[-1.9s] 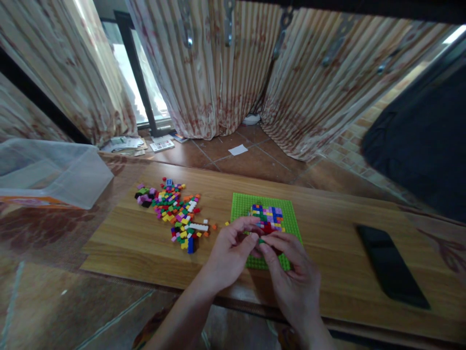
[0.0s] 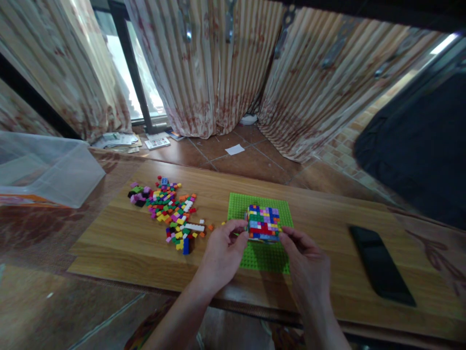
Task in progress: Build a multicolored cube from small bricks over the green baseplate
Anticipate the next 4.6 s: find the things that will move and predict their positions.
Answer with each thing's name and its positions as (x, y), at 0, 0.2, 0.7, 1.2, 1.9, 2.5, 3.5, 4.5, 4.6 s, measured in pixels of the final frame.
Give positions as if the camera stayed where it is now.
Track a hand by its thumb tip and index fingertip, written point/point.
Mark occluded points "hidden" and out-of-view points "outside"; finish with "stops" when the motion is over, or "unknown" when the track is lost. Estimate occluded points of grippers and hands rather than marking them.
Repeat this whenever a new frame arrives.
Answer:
small orange brick: (211, 227) (211, 227) (211, 227) (211, 227) (210, 227) (264, 237) (280, 233) stops
left hand: (248, 233)/(251, 226) (248, 235)/(253, 227) (249, 234)/(254, 227) (209, 219)/(216, 215) (203, 231)/(210, 235) (261, 241)/(265, 228) (248, 236)/(251, 229) (249, 236)/(255, 228) (250, 236)/(256, 228)
right hand: (281, 233)/(282, 229) (280, 232)/(281, 229) (279, 232)/(281, 229) (294, 232)/(293, 231) (290, 233)/(289, 230) (267, 245)/(266, 238) (284, 236)/(278, 232) (282, 233)/(283, 232) (282, 234)/(283, 232)

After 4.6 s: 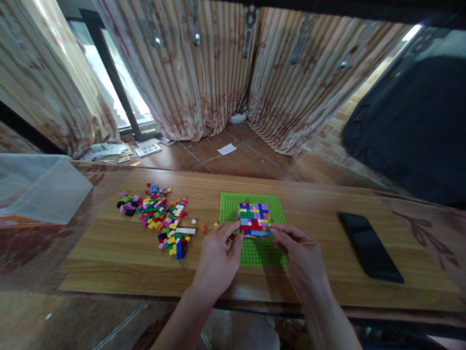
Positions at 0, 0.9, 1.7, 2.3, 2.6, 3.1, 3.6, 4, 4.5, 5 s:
long blue brick: (179, 250) (179, 250) (179, 250) (179, 250) (174, 249) (193, 245) (235, 254) (232, 263) (233, 271) (225, 249)
small yellow brick: hidden hidden hidden hidden hidden hidden (241, 245) (242, 251) (244, 257) hidden
left hand: (241, 234)/(247, 225) (199, 227)/(208, 219) (216, 232)/(219, 232) (176, 235)/(170, 240) (176, 253)/(175, 252) (198, 239)/(198, 241) (236, 243)/(241, 237) (244, 245)/(242, 253) (245, 252)/(246, 259) (234, 232)/(232, 241)
right hand: (272, 229)/(274, 226) (279, 228)/(282, 228) (282, 232)/(284, 230) (279, 233)/(281, 230) (278, 232)/(282, 230) (284, 228)/(286, 228) (247, 251)/(245, 244) (244, 251)/(238, 254) (249, 254)/(244, 262) (278, 235)/(275, 231)

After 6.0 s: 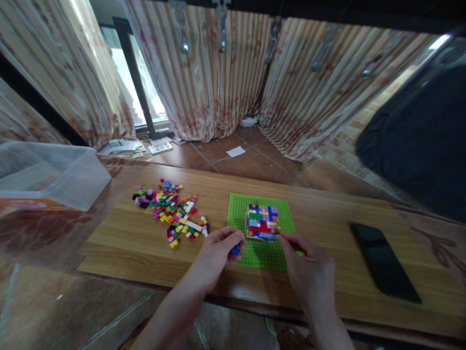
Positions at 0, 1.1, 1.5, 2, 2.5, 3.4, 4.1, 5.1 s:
long blue brick: (236, 250) (247, 263) (249, 261) hidden hidden (216, 229) (185, 223) hidden
small yellow brick: hidden (257, 250) (279, 238) (276, 233) stops
left hand: (246, 232)/(243, 243) (260, 244)/(258, 260) (262, 241)/(265, 245) (276, 264)/(277, 238) (276, 264)/(277, 237) (231, 232)/(232, 228) (188, 224)/(196, 213) (201, 233)/(209, 236)
right hand: (280, 237)/(279, 239) (261, 255)/(255, 250) (283, 244)/(278, 242) (282, 238)/(275, 235) (283, 232)/(282, 228) (285, 230)/(284, 231) (282, 233)/(283, 232) (282, 235)/(281, 232)

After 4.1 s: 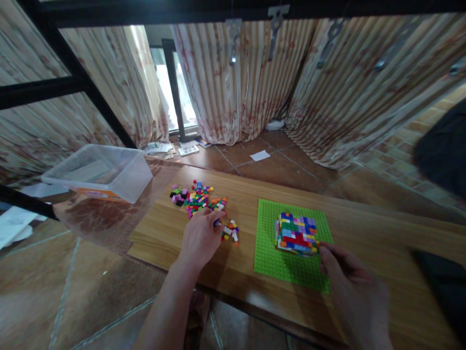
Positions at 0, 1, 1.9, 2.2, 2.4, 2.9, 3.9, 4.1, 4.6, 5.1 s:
small pale pink brick: hidden hidden (300, 255) (303, 253) (315, 248) (308, 244) (309, 246) (309, 246) stops
left hand: (218, 225)/(226, 215) (230, 235)/(238, 239) (302, 260)/(306, 258) (303, 258)/(307, 255) (299, 258)/(304, 253) (303, 271)/(313, 251) (306, 276)/(312, 249) (306, 277)/(312, 250) (305, 277)/(313, 250) (259, 224)/(256, 214)
right hand: (322, 248)/(320, 246) (321, 249)/(319, 246) (305, 261)/(302, 254) (312, 257)/(306, 255) (322, 254)/(317, 252) (317, 251)/(310, 248) (314, 246)/(314, 242) (313, 247)/(313, 242) (314, 247)/(314, 241) (328, 253)/(324, 247)

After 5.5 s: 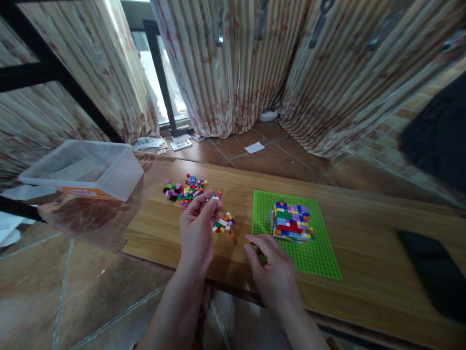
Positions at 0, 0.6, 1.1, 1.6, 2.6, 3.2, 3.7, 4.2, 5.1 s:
small orange brick: (232, 235) (232, 236) (302, 231) (299, 232) (300, 234) hidden hidden hidden hidden
left hand: (220, 200)/(215, 194) (230, 207)/(228, 201) (284, 246)/(292, 239) (296, 257)/(305, 237) (294, 259)/(301, 235) (294, 258)/(301, 238) (219, 219)/(228, 216) (216, 228)/(230, 219) (221, 218)/(229, 211)
right hand: (250, 245)/(243, 240) (237, 235)/(230, 237) (310, 236)/(303, 232) (306, 236)/(298, 231) (304, 231)/(306, 223) (304, 232)/(307, 226) (318, 231)/(317, 227) (313, 231)/(313, 228) (315, 231)/(311, 229)

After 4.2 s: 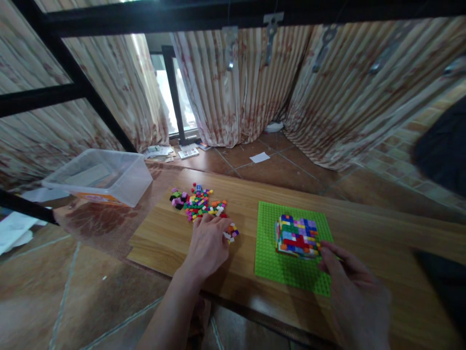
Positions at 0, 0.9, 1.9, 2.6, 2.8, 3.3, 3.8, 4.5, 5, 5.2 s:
left hand: (220, 238)/(235, 229) (226, 229)/(234, 222) (235, 231)/(241, 234) (291, 249)/(301, 250) (303, 254)/(313, 254) (307, 253)/(314, 253) (302, 251)/(311, 250) (297, 248)/(302, 245) stops

